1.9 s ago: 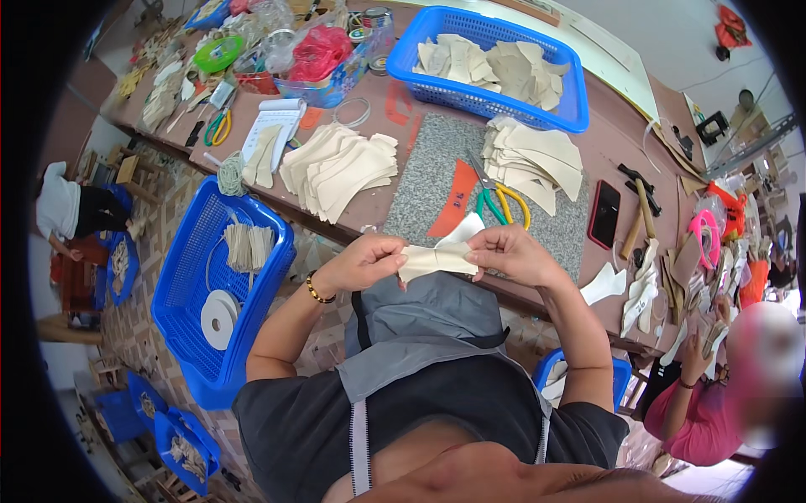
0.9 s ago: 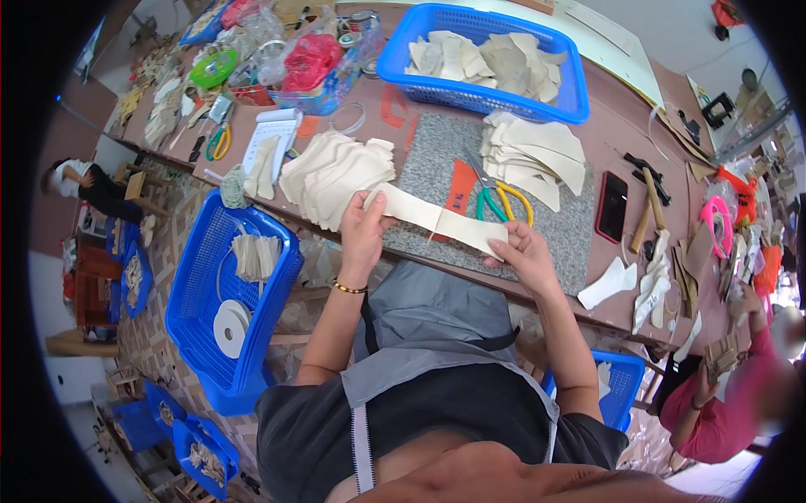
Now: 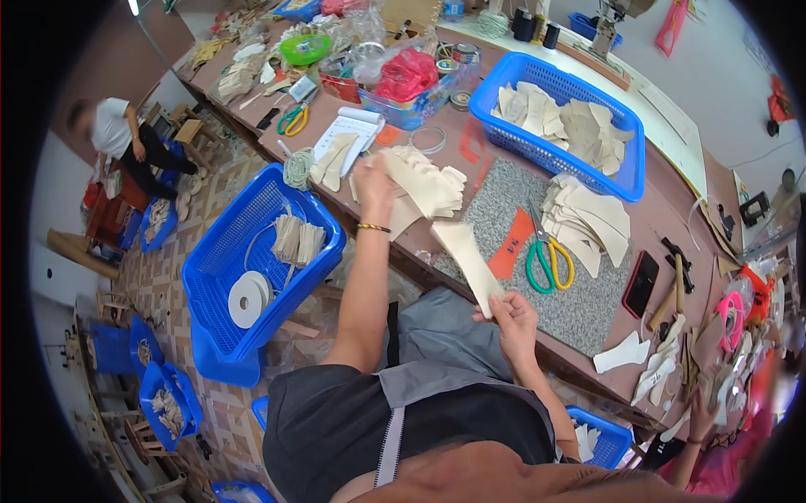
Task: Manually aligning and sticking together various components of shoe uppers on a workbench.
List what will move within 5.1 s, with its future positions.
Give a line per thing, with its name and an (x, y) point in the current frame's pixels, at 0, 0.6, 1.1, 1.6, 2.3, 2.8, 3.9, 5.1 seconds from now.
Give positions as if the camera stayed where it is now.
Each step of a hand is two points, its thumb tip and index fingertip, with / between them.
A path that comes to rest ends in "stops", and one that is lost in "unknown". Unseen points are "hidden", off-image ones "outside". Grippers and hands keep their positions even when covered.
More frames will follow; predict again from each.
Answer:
cream shoe upper piece: (416, 182) (448, 190) (598, 204) (607, 207) (607, 207) (607, 207) (607, 207) hidden
cream shoe upper piece: (470, 262) (529, 287) (533, 290) (546, 299) (421, 203) (426, 208) (398, 186) hidden
cream shoe upper piece: hidden hidden hidden hidden hidden hidden (427, 202) (593, 198)
left hand: (383, 152)/(384, 150) (418, 163)/(423, 151) (572, 169)/(567, 160) (536, 285)/(539, 276) (397, 207)/(399, 199) (402, 213)/(405, 205) (370, 194)/(373, 188) (515, 179)/(515, 172)
right hand: (497, 296)/(493, 300) (552, 306)/(549, 304) (559, 310)/(559, 308) (567, 309)/(559, 309) (573, 369)/(567, 361) (576, 480)/(546, 485) (455, 202)/(461, 194) (606, 223)/(606, 222)

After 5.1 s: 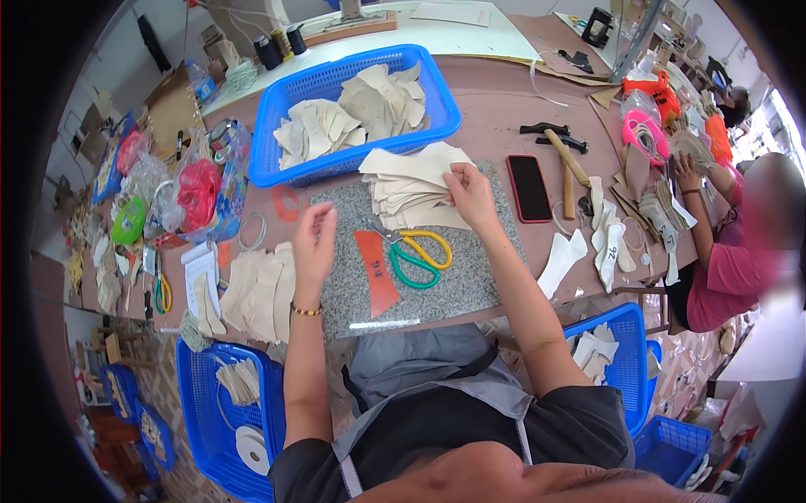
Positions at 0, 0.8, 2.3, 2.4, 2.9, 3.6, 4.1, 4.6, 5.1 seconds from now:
cream shoe upper piece: (416, 165) (410, 180) (427, 214) stops
cream shoe upper piece: hidden hidden (329, 208) (288, 253) (283, 297) stops
white shoe lining piece: (562, 260) (562, 260) (562, 260) (562, 260) (555, 270) (490, 268) (409, 287) (382, 298) (386, 285)
left hand: (331, 216)/(328, 207) (374, 180)/(366, 165) (299, 222)/(303, 211) (272, 263)/(273, 253) (270, 307)/(267, 301) (433, 321)/(428, 305) (400, 307)/(399, 292) (375, 293)/(374, 275) (390, 291)/(389, 280)
right hand: (444, 175)/(445, 172) (446, 193)/(454, 188) (472, 229)/(477, 217) (485, 241)/(490, 228) (560, 257)/(574, 238) (534, 250)/(541, 244) (431, 277)/(422, 273) (409, 290)/(401, 278) (404, 280)/(402, 274)

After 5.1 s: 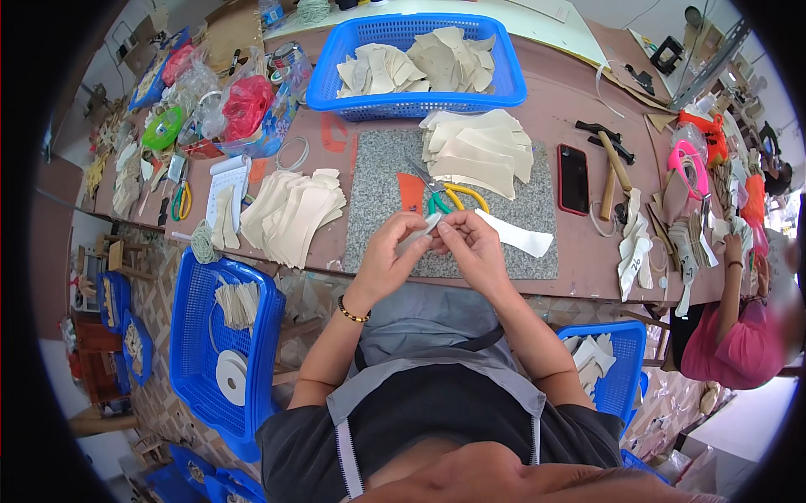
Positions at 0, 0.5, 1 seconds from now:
white shoe lining piece: (424, 228) (423, 203) (437, 206)
left hand: (423, 237)/(425, 225) (414, 224)/(425, 198) (421, 228)/(424, 214)

